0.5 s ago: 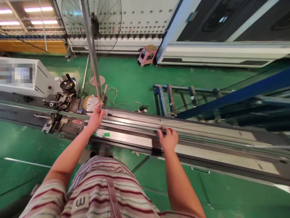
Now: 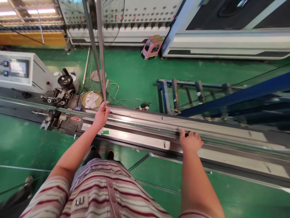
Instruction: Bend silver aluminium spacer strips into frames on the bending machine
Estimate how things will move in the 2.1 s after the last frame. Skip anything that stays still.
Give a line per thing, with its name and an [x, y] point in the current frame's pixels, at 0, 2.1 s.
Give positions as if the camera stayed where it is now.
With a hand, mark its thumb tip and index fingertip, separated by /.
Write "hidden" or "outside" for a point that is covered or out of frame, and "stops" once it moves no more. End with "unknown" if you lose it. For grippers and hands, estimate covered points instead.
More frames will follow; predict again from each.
silver aluminium spacer frame: [138, 123] [74, 111]
left hand: [107, 110]/[106, 103] [9, 105]/outside
right hand: [183, 132]/[188, 134] [82, 106]/[81, 108]

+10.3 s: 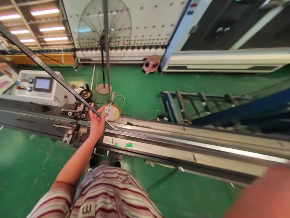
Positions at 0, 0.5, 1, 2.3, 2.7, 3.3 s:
silver aluminium spacer frame: [140, 134] [158, 135] [120, 128] [141, 128] [113, 125] [73, 124]
left hand: [104, 116]/[92, 104] [118, 117]/[111, 106] [80, 112]/[76, 102] unknown

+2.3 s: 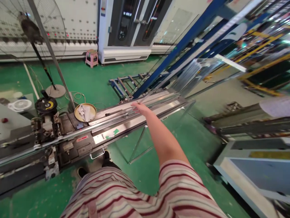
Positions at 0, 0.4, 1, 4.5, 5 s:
silver aluminium spacer frame: [125, 116] [104, 126] [56, 152] [115, 117] [86, 132]
right hand: [133, 104]/[133, 105] [112, 116]/[110, 119] [64, 140]/[62, 144] [118, 115]/[126, 111] [98, 121]/[96, 124]

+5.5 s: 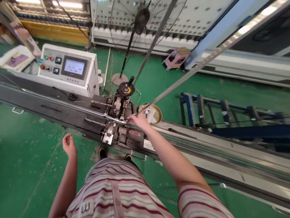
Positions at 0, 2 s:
left hand: [72, 137]/[69, 134] [186, 128]/[186, 115]

